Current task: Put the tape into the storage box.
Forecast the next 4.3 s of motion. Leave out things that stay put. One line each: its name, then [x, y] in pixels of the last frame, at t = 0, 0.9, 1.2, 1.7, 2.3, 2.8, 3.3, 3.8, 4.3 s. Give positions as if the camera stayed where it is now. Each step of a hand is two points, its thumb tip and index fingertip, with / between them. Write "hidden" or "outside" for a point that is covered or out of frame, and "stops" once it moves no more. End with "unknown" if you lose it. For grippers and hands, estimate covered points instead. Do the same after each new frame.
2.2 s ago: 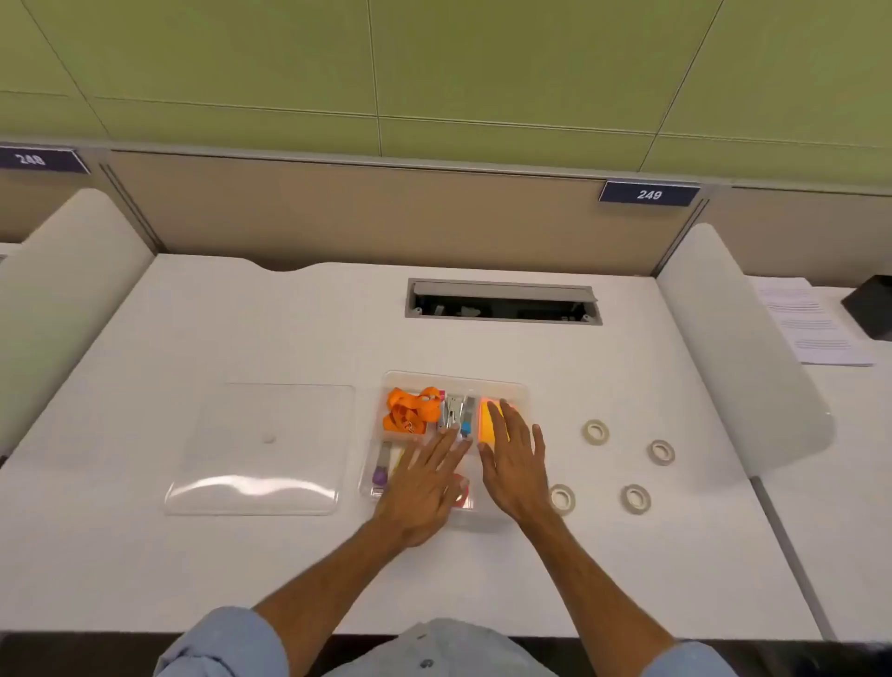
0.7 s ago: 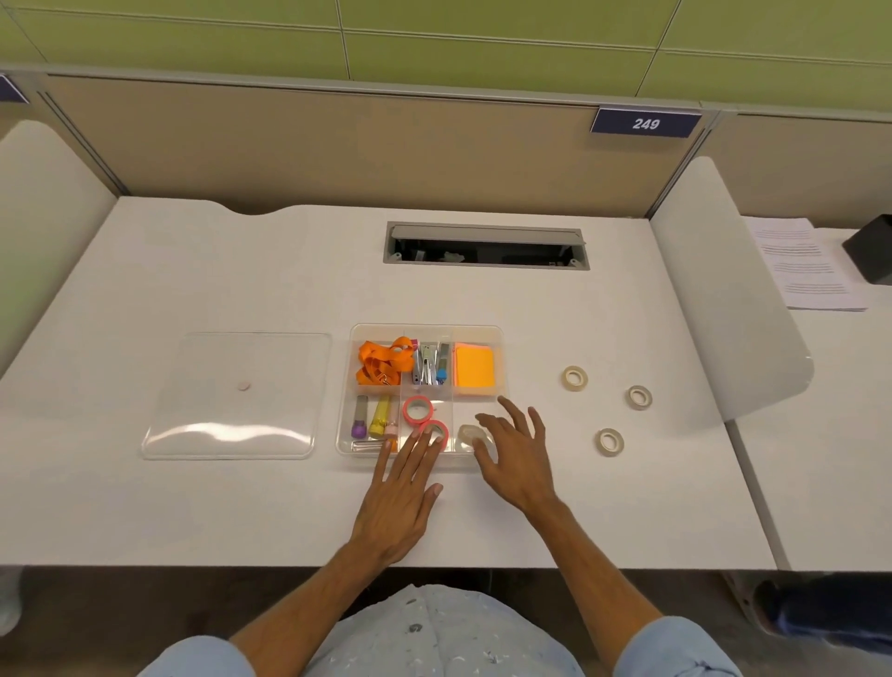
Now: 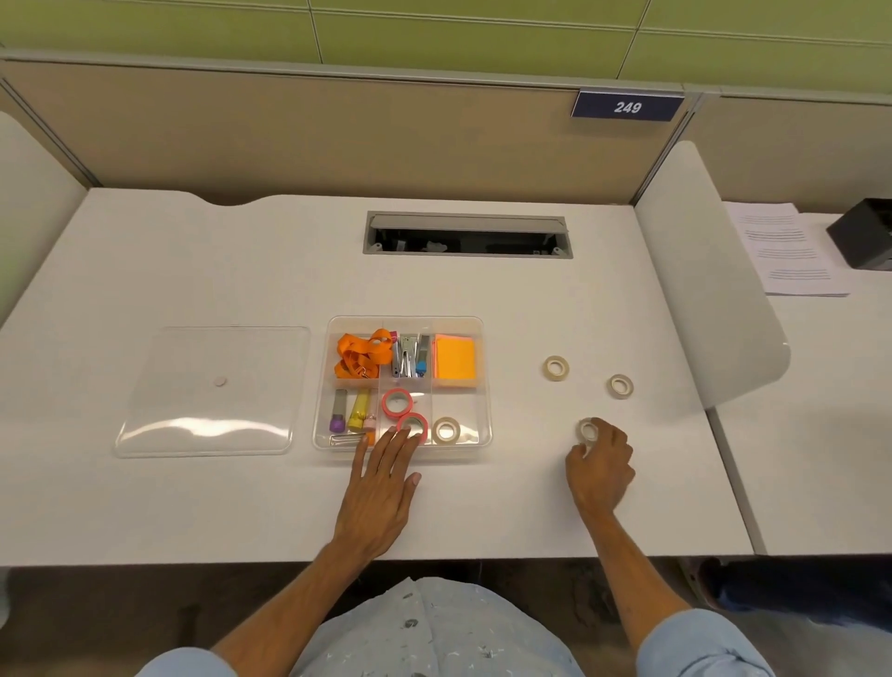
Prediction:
small clear tape roll: [588, 430] [486, 419] [473, 429] stops
small clear tape roll: [556, 367] [556, 367] [556, 367] [556, 367] [545, 380] [530, 412] [469, 398] [462, 403] [462, 403]
right hand: [583, 452]/[595, 429] [482, 433]/[489, 414] [474, 439]/[475, 420] [541, 415]/[535, 393] [551, 414]/[552, 388] [520, 415]/[539, 405] [462, 407]/[468, 382] [560, 401]/[572, 375] [593, 422]/[611, 397]

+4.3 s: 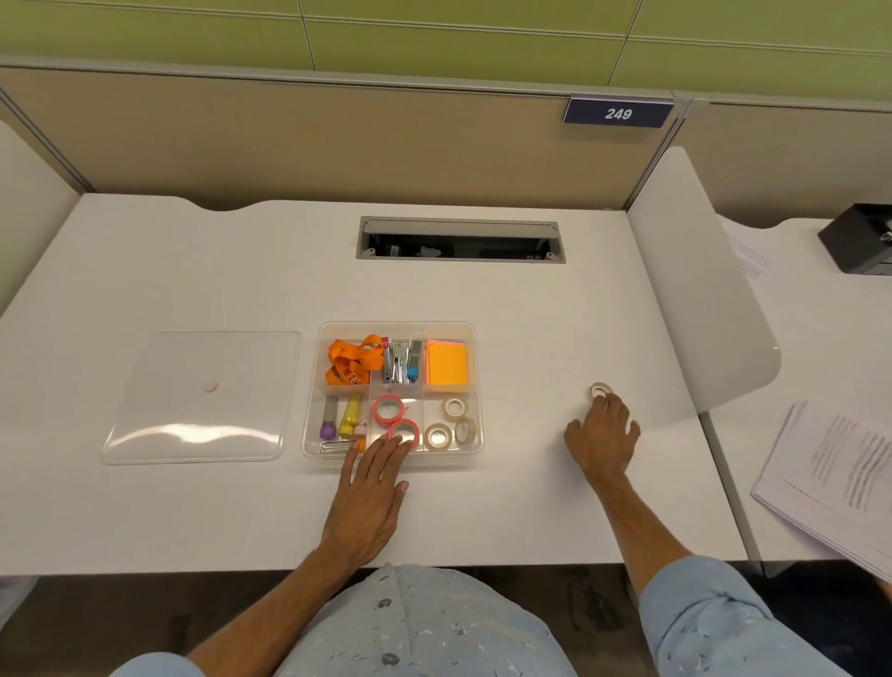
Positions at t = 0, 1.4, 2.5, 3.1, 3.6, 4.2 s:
small clear tape roll: [454, 408] [454, 408] [447, 408] [434, 407] stops
small clear tape roll: [599, 392] [461, 429] hidden hidden hidden hidden
right hand: [585, 427]/[603, 402] [472, 433]/[465, 407] [436, 434]/[440, 407] [451, 427]/[439, 391] [469, 437]/[450, 415] [468, 447]/[447, 425]

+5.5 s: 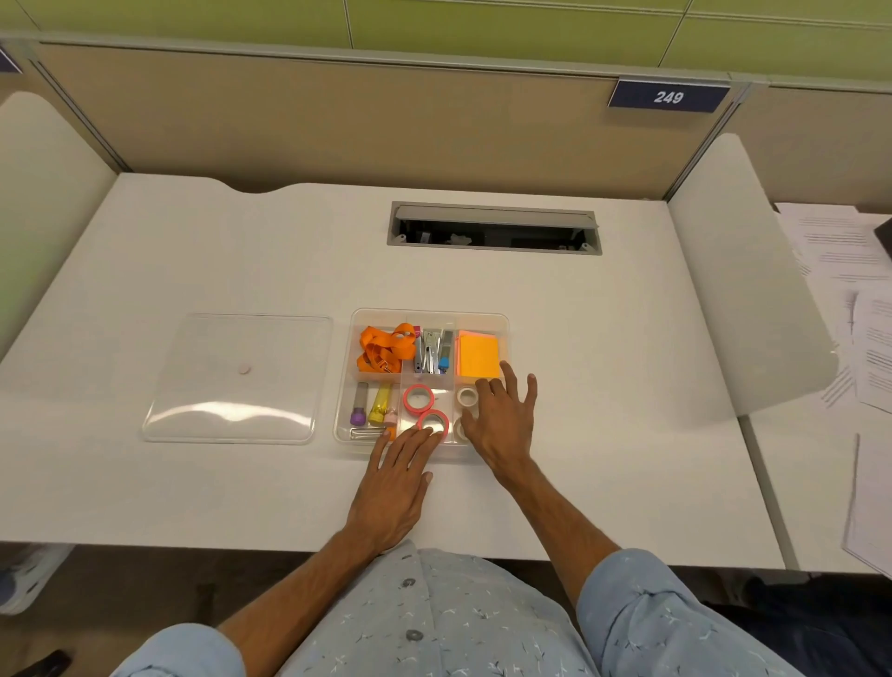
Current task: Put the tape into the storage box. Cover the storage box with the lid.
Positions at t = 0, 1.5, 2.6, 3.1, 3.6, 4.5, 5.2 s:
left hand: [429, 471]/[432, 434] [429, 469]/[433, 433] [427, 468]/[431, 431] [431, 468]/[430, 430] [430, 469]/[431, 431] [433, 468]/[431, 431] [398, 450]/[390, 409]
right hand: [465, 405]/[481, 387] [481, 430]/[476, 424] [489, 431]/[498, 406] [462, 429]/[480, 412] [463, 430]/[482, 421] [481, 426]/[487, 427] [450, 386]/[447, 387]

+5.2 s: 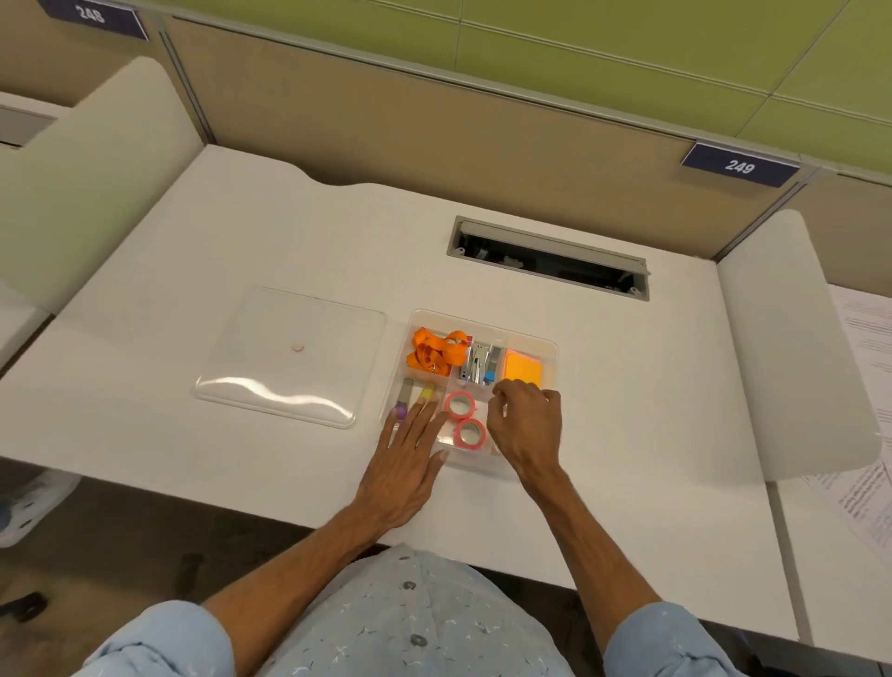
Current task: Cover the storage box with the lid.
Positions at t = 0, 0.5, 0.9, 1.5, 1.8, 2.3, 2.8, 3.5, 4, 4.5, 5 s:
clear plastic lid: [295, 352] [295, 352] [288, 350] [254, 344] [236, 340] [256, 317] [412, 344] [468, 387] stops
left hand: [443, 450]/[441, 409] [286, 423]/[290, 393] [260, 413]/[270, 399] [203, 387]/[229, 381] [202, 353]/[214, 339] [178, 305]/[121, 286] [315, 340]/[324, 300] [386, 382]/[388, 355] [397, 381]/[393, 355] [413, 385]/[394, 354] [431, 387]/[408, 354]
right hand: [502, 398]/[497, 398] [334, 429]/[320, 393] [328, 440]/[307, 402] [339, 395]/[313, 348] [331, 349]/[317, 332] [350, 332]/[340, 337] [498, 354]/[507, 344] [558, 400]/[567, 376] [562, 397]/[568, 374] [555, 389]/[575, 363] [530, 393]/[554, 369]

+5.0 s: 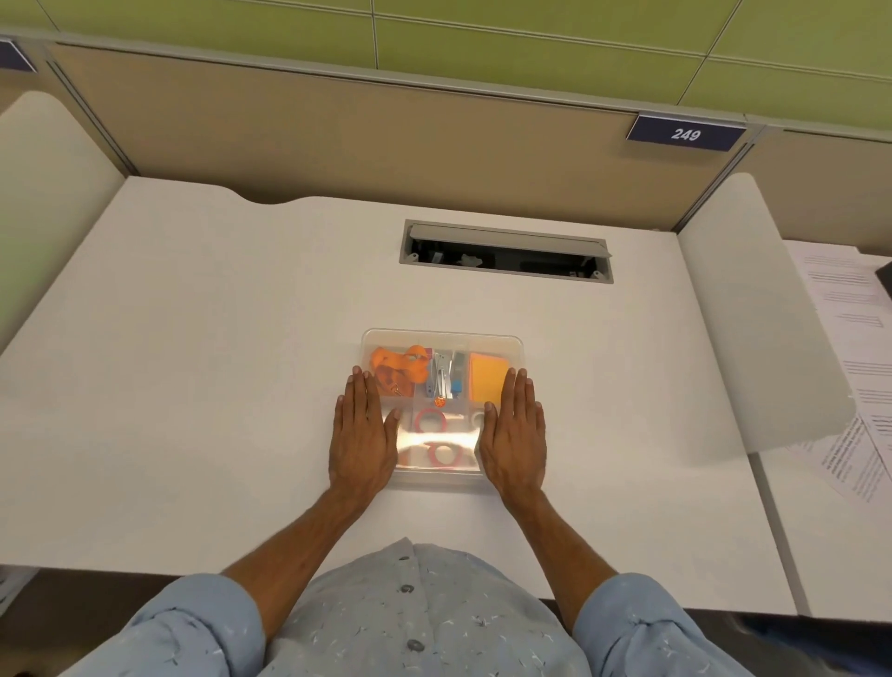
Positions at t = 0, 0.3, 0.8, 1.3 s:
left hand: [392, 413]/[365, 380] [393, 414]/[367, 380] [398, 405]/[372, 373] [389, 361]/[377, 333]
right hand: [497, 405]/[519, 374] [491, 403]/[523, 375] [501, 398]/[526, 367] [497, 359]/[511, 331]

